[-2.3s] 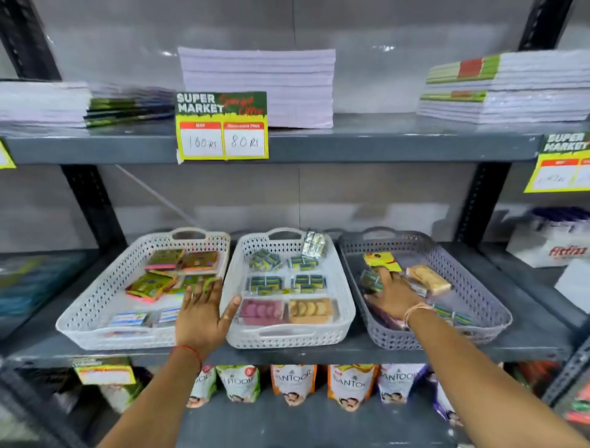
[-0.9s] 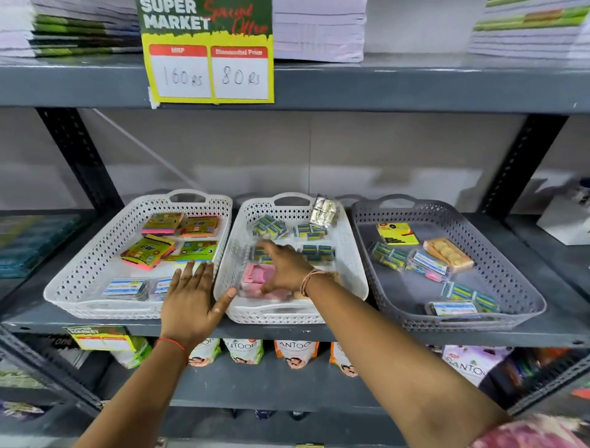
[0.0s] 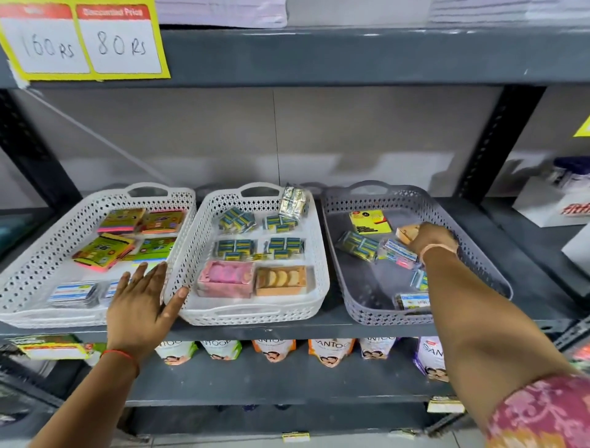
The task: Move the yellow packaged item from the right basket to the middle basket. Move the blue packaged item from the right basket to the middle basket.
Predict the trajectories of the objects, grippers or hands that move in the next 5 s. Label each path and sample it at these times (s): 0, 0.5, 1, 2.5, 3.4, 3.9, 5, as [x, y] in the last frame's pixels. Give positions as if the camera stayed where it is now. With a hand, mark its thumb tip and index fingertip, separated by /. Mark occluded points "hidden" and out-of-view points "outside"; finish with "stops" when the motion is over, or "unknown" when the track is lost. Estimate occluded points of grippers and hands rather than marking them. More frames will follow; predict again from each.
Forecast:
yellow-orange box of erasers: [409, 234] [291, 230] [281, 275] stops
blue-green striped packet: [359, 246] [359, 246] [359, 246] [232, 250] stops
blue-green striped packet: [419, 279] [419, 279] [419, 279] [419, 279] [391, 274] [378, 272] [400, 275]
right hand: [414, 242]/[426, 233] [296, 244]/[295, 226] [285, 272]/[284, 248] [240, 261]/[237, 244] [407, 289]/[423, 272] [381, 264]/[378, 256] [389, 269]/[408, 267]

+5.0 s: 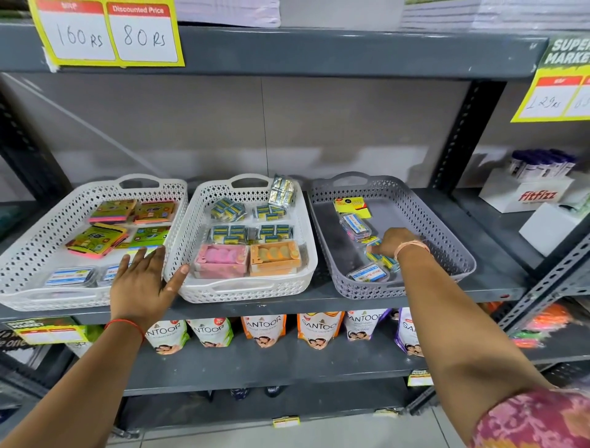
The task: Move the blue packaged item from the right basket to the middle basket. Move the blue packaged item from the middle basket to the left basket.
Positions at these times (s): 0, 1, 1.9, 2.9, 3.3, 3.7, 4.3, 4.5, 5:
blue-green striped packet: [380, 253] [268, 231] [274, 230] stops
clear pin box with blue label: [355, 225] [355, 225] [331, 189] [55, 271] [69, 269] stops
clear pin box with blue label: [368, 273] [368, 273] [368, 273] [368, 273] [368, 273] [368, 273] [362, 275] [360, 264] [334, 225]
left hand: [185, 268]/[158, 250] [187, 261]/[160, 255] [186, 264]/[159, 249] [30, 299]/outside [25, 292]/outside [170, 254]/[151, 231] [198, 269]/[180, 248] [199, 269]/[180, 247] [192, 268]/[175, 242]
right hand: [370, 249]/[388, 248] [269, 245]/[269, 221] [332, 201]/[346, 191] [63, 286]/[66, 254] [65, 260]/[84, 223] [241, 211]/[252, 194] [376, 275]/[353, 265] [367, 262]/[361, 253] [340, 242]/[343, 218]

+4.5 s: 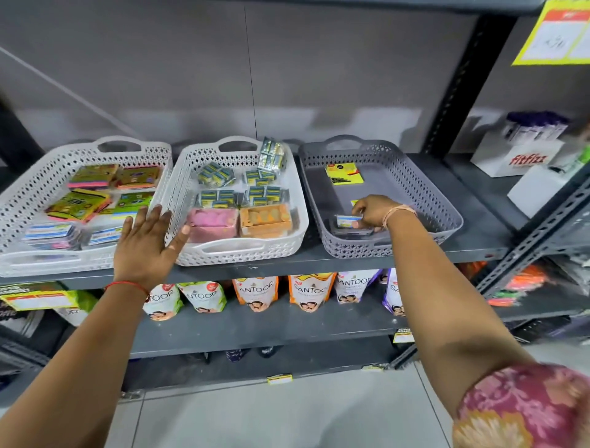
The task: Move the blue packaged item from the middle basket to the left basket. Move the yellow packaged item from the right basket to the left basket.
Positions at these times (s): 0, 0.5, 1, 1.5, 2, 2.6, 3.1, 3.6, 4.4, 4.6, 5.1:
clear pin box with blue label: [351, 223] [329, 184] [126, 180] [104, 229] [101, 224] stops
yellow sticky note pack: [344, 174] [344, 174] [344, 174] [344, 174] [344, 174] [340, 198] [337, 197] [187, 144] [128, 202] [130, 197] [130, 197]
left hand: [187, 230]/[167, 211] [180, 229]/[161, 205] [44, 245]/[7, 225] [55, 243]/[12, 226] [188, 215]/[163, 185] [199, 217]/[167, 192] [199, 217]/[167, 191] [91, 223]/[56, 203] [74, 223]/[47, 202] [70, 223]/[52, 200] [149, 219]/[137, 204]
right hand: [357, 225]/[352, 217] [332, 205]/[335, 181] [136, 199]/[138, 178] [111, 244]/[113, 210] [277, 161]/[282, 144] [333, 202]/[335, 180] [331, 213]/[339, 196] [183, 166]/[195, 140] [124, 219]/[135, 193] [138, 169]/[149, 148] [205, 185]/[218, 172]

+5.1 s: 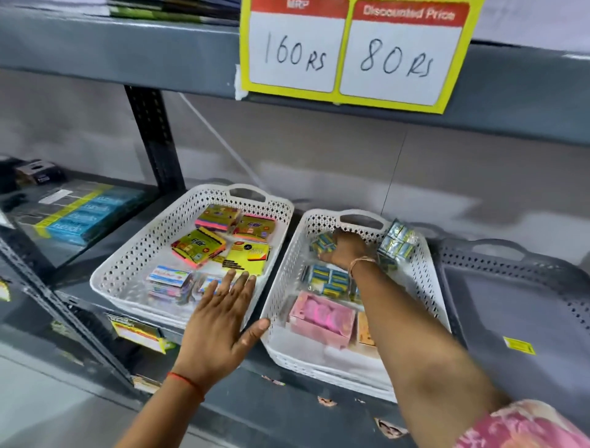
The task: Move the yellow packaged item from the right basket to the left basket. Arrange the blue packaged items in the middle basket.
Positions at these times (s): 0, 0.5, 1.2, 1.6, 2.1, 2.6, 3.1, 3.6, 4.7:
blue-green striped packet: [324, 243] [327, 244] [335, 246] [335, 246] [335, 246] [335, 246] [337, 244] [339, 249] [333, 246]
shiny blue-green striped packet: [398, 241] [398, 241] [387, 245] [383, 246] [373, 258] [373, 256] [375, 258] [373, 257] [380, 257]
left hand: [267, 316]/[254, 277] [268, 315]/[255, 274] [268, 320]/[254, 276] [268, 321]/[254, 276] [268, 318]/[254, 277] [268, 321]/[253, 276] [337, 251]/[338, 220] [326, 261]/[334, 241] [324, 299]/[335, 268]
right hand: [317, 256]/[332, 242] [337, 255]/[330, 242] [398, 233]/[391, 224] [398, 221]/[396, 226] [385, 278]/[375, 248] [376, 279]/[374, 248] [387, 276]/[382, 238] [384, 276]/[375, 251] [381, 309]/[373, 267]

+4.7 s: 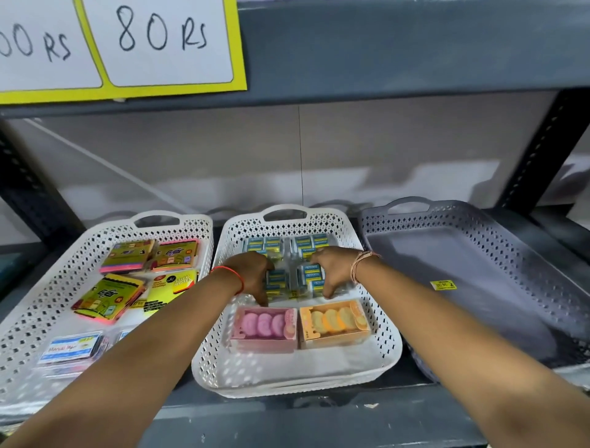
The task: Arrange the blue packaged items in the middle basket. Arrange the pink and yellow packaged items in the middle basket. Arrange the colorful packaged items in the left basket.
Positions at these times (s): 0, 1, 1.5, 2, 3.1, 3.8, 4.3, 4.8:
pink box of erasers: [265, 325] [275, 322] [276, 319] [276, 318] [261, 321] stops
yellow-orange box of erasers: [334, 321] [321, 317] [318, 319] [316, 318] [325, 319] stops
clear pin box with blue label: [71, 349] [71, 349] [71, 349] [71, 349] [98, 343] [91, 345] stops
clear pin box with blue label: [125, 350] [125, 350] [125, 350] [125, 350] [134, 340] [158, 335] stops
left hand: [267, 305]/[271, 270] [271, 348]/[276, 311] [276, 349]/[280, 302] [276, 351]/[281, 300] [81, 374]/[105, 334] [40, 254]/[82, 272] [33, 256]/[82, 296] [35, 259]/[69, 302]
right hand: [324, 296]/[307, 257] [339, 336]/[320, 303] [334, 343]/[323, 309] [319, 346]/[319, 305] [151, 368]/[147, 324] [121, 245]/[134, 291] [120, 248]/[130, 287] [120, 244]/[127, 285]

